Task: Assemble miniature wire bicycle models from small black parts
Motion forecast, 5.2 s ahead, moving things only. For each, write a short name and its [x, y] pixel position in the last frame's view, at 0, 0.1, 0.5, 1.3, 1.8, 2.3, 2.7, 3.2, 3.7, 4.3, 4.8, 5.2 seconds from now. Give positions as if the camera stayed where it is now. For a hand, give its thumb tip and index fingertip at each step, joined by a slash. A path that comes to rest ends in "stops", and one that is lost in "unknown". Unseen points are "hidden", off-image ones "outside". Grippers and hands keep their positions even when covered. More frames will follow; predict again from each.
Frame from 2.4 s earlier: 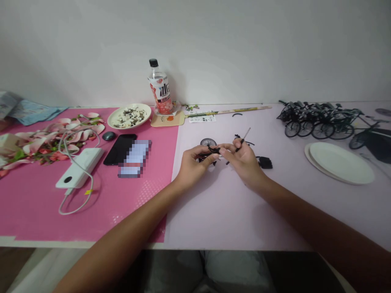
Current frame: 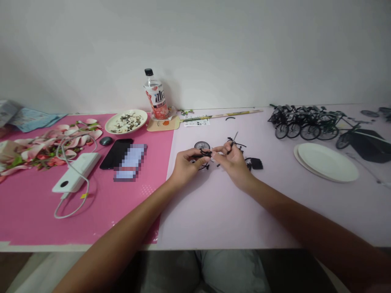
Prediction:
black miniature bicycle frame: [202, 160] [202, 160] [201, 158] [205, 166] [204, 169] [204, 168] [204, 168] [202, 165] [203, 163] [201, 158] [203, 160] [203, 161]
small thin screwdriver: [233, 142] [233, 143] [233, 142] [237, 151] [231, 152] [230, 152] [233, 151] [234, 151] [233, 149] stops
right hand: [212, 153]/[228, 151] [212, 153]/[228, 151] [212, 154]/[229, 153] [214, 154]/[225, 157] [211, 157]/[222, 159] [211, 156]/[224, 159] [212, 156]/[219, 156] [213, 155]/[224, 157] [213, 155]/[226, 156] [213, 154]/[225, 157] [213, 154]/[226, 156] [215, 152]/[226, 154]

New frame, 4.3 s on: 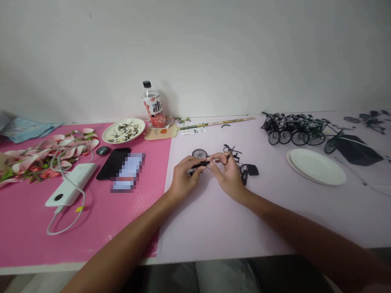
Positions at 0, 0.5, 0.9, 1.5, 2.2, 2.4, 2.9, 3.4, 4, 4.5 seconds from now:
black miniature bicycle frame: [200, 166] [201, 169] [202, 169] [202, 172] [205, 176] [204, 176] [205, 173] stops
left hand: [206, 166]/[209, 162] [208, 166]/[207, 164] [209, 167]/[206, 163] [210, 166]/[206, 164] [213, 168]/[208, 166] [213, 168]/[208, 169] stops

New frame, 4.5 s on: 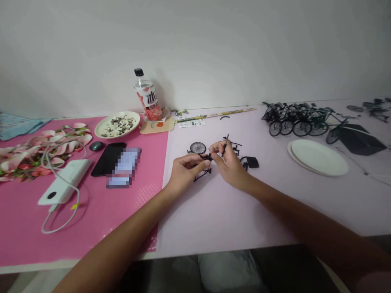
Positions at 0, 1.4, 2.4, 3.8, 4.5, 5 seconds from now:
left hand: [212, 163]/[207, 165] [211, 162]/[208, 160] [211, 163]/[208, 164] [208, 159]/[205, 162] [207, 163]/[207, 155] [206, 161]/[207, 156]

